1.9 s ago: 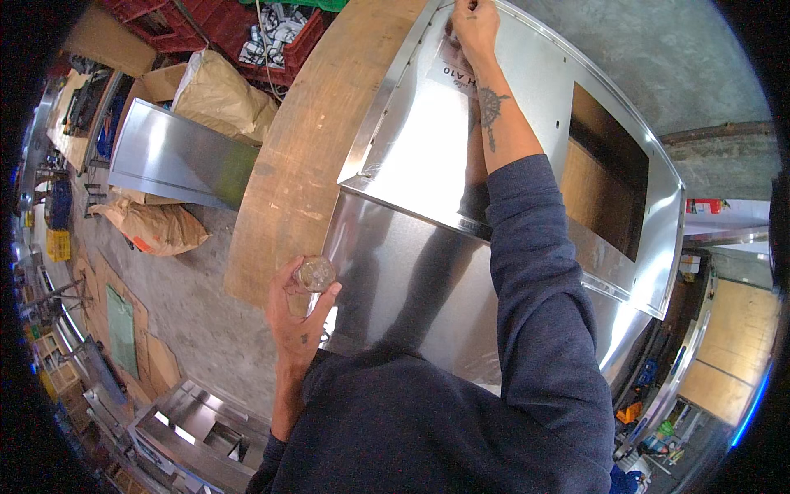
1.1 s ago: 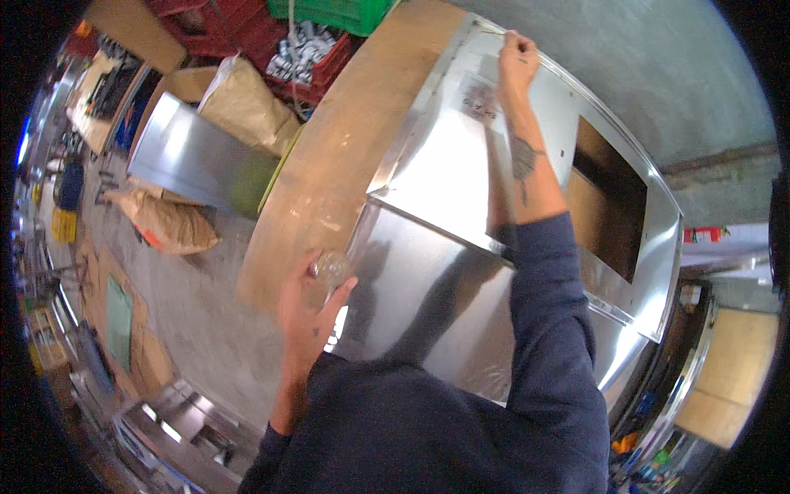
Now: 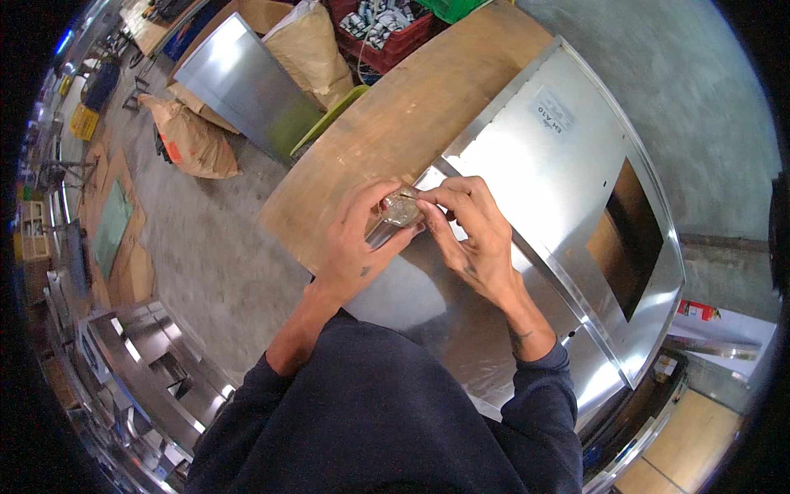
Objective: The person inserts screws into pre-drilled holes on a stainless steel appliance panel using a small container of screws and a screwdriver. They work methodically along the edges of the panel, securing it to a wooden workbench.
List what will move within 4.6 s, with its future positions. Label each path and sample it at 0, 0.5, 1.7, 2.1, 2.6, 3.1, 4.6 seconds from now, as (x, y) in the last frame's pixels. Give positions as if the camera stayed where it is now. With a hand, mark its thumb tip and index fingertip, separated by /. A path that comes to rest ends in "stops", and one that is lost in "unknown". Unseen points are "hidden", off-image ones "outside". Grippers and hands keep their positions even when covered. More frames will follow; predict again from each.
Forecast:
small round metal container: (402, 209) (395, 217) (383, 224) (382, 224) (384, 224) (397, 197) (368, 209)
thin stick-like tool: (412, 198) (576, 55) (559, 50) (559, 49) (566, 51) hidden (570, 51)
left hand: (411, 229)/(396, 181) (403, 238)/(387, 195) (393, 244)/(377, 203) (392, 244)/(377, 203) (391, 244)/(376, 203) (409, 221)/(387, 176) (377, 231)/(357, 190)
right hand: (425, 211)/(429, 196) (585, 57)/(587, 62) (568, 49)/(570, 53) (567, 49)/(570, 53) (578, 52)/(578, 57) (543, 115)/(543, 111) (577, 47)/(580, 51)

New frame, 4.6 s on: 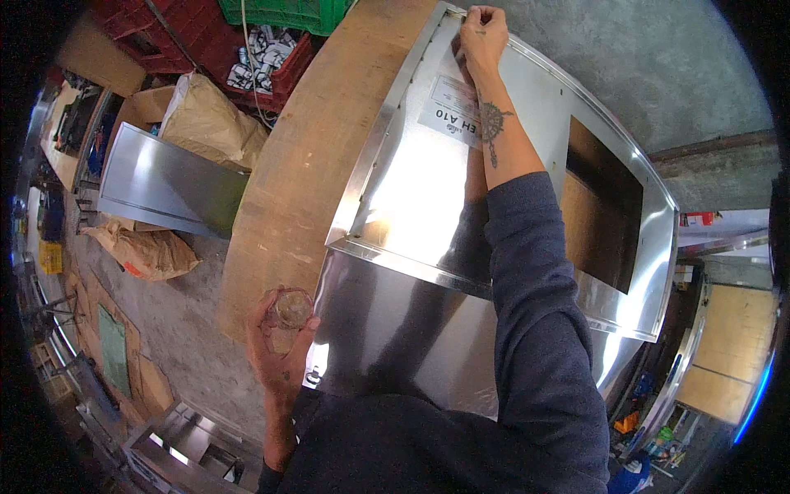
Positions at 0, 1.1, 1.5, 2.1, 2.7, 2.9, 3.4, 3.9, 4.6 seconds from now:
small round metal container: (293, 309) (296, 310) (295, 315) (295, 288) (304, 294) (297, 289) (282, 307) stops
thin stick-like tool: (459, 14) (450, 11) (443, 11) (434, 88) (453, 38) (456, 29) (462, 14) (456, 13) (453, 14)
left hand: (311, 325)/(272, 296) (316, 323)/(276, 294) (315, 328)/(277, 298) (318, 305)/(272, 273) (327, 311)/(281, 275) (320, 307)/(272, 273) (305, 322)/(261, 295) stops
right hand: (466, 6)/(471, 10) (457, 6)/(462, 8) (456, 7)/(460, 10) (441, 85)/(442, 85) (328, 318)/(313, 303) (368, 175)/(370, 157) outside/(481, 6) (467, 0)/(471, 7) (464, 0)/(468, 7)

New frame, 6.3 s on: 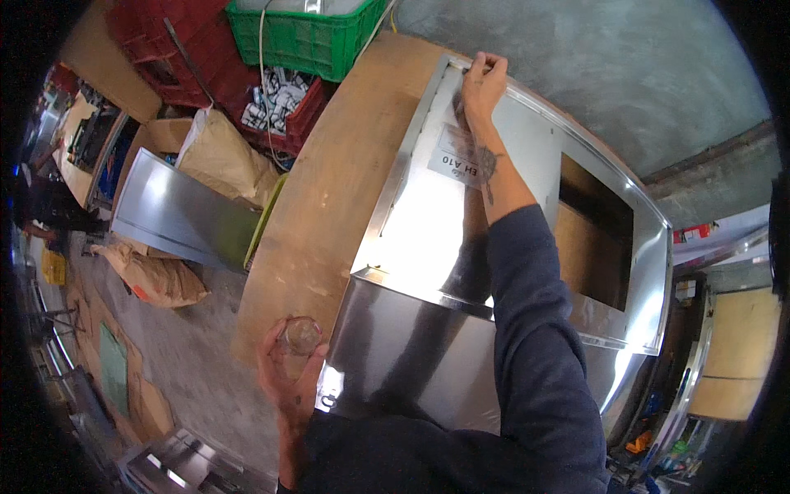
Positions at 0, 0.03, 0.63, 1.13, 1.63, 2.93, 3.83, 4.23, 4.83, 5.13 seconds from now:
small round metal container: (301, 335) (298, 336) (364, 390) (494, 486) (565, 493) (647, 297) (638, 293) (638, 292) (639, 305) (641, 311)
thin stick-like tool: hidden hidden (486, 391) outside outside (642, 330) (642, 331) (642, 332) (661, 323) (650, 314)
left hand: (318, 349)/(281, 323) (317, 350)/(278, 324) (378, 405)/(356, 371) (482, 487)/(510, 483) outside/(577, 487) (652, 307)/(647, 282) (643, 306)/(636, 279) (643, 305)/(635, 279) (637, 315)/(644, 294) (638, 320)/(647, 303)
right hand: (475, 51)/(477, 56) (477, 53)/(479, 59) (505, 399)/(505, 394) outside outside (652, 333)/(647, 331) (652, 333)/(648, 332) (652, 334)/(648, 333) (666, 327)/(664, 324) (652, 318)/(652, 312)

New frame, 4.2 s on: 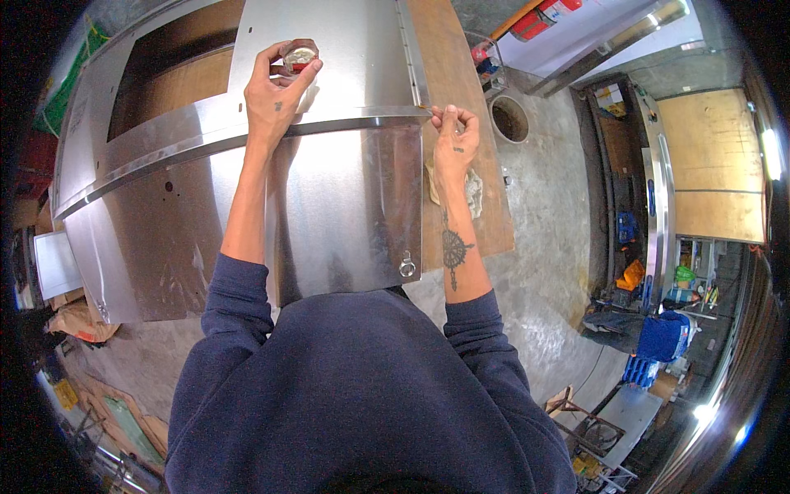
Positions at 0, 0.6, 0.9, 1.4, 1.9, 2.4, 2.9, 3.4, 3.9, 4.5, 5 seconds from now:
small round metal container: (299, 57) (324, 70) (333, 75) stops
thin stick-like tool: (428, 111) (396, 68) (345, 66) (351, 67) (335, 62) (348, 66) (438, 106) (430, 109) stops
left hand: (320, 66)/(287, 48) (340, 84)/(320, 52) (344, 90)/(332, 59) stops
right hand: (450, 105)/(449, 109) (413, 67)/(418, 68) (350, 69)/(358, 64) (356, 66)/(363, 63) (342, 68)/(347, 61) (357, 69)/(363, 64) (460, 103)/(458, 108) (452, 102)/(452, 107) stops

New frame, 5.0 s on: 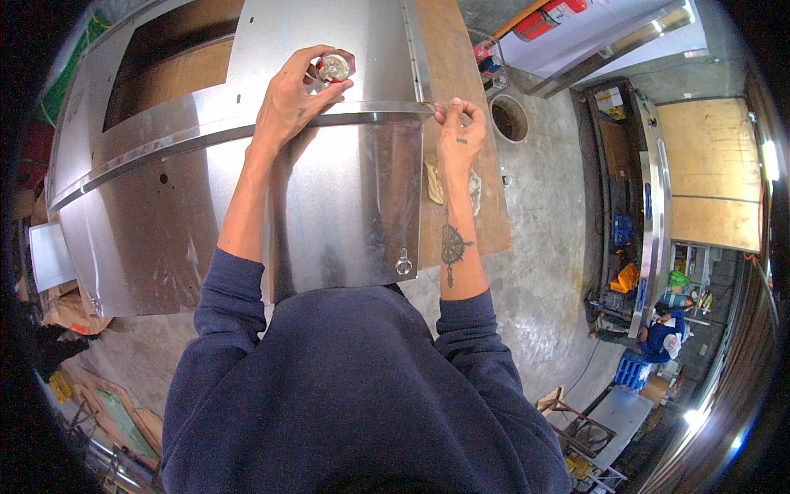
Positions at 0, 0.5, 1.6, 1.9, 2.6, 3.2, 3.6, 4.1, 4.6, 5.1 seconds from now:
thin stick-like tool: (432, 106) (432, 106) (444, 75) (443, 87) (430, 96) (430, 91) (427, 89) (430, 96) (432, 98) (360, 74)
right hand: (455, 98)/(451, 105) (457, 100)/(452, 105) (454, 60)/(459, 62) (457, 83)/(462, 81) (440, 94)/(446, 86) (441, 94)/(447, 88) (439, 89)/(444, 81) (439, 103)/(440, 93) (444, 97)/(445, 90) (370, 78)/(371, 67)

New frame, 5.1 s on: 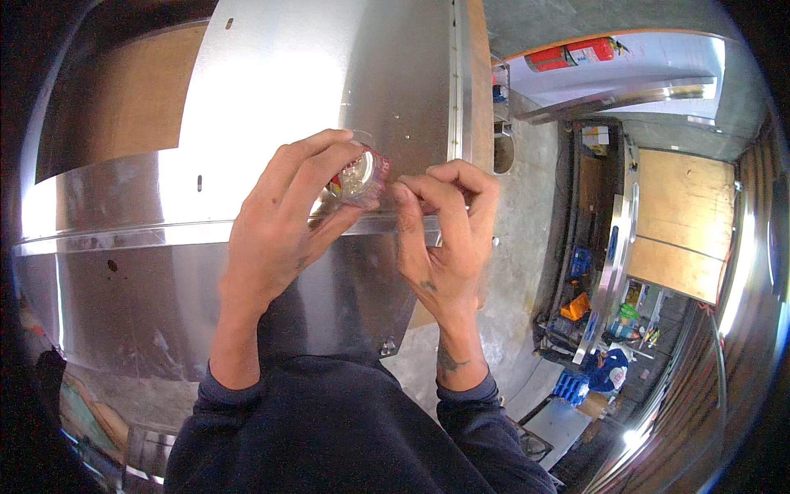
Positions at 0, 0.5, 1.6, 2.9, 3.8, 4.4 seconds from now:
thin stick-like tool: (389, 184) (388, 187) (460, 183) (377, 167) (461, 186) (471, 180)
left hand: (355, 206)/(355, 149) (357, 204)/(352, 148) (364, 198)/(336, 134) (358, 202)/(345, 141) stops
right hand: (401, 192)/(407, 180) (401, 195)/(407, 190) (473, 181)/(481, 178) (379, 180)/(389, 172) (475, 176)/(481, 178) (487, 181)/(494, 183)

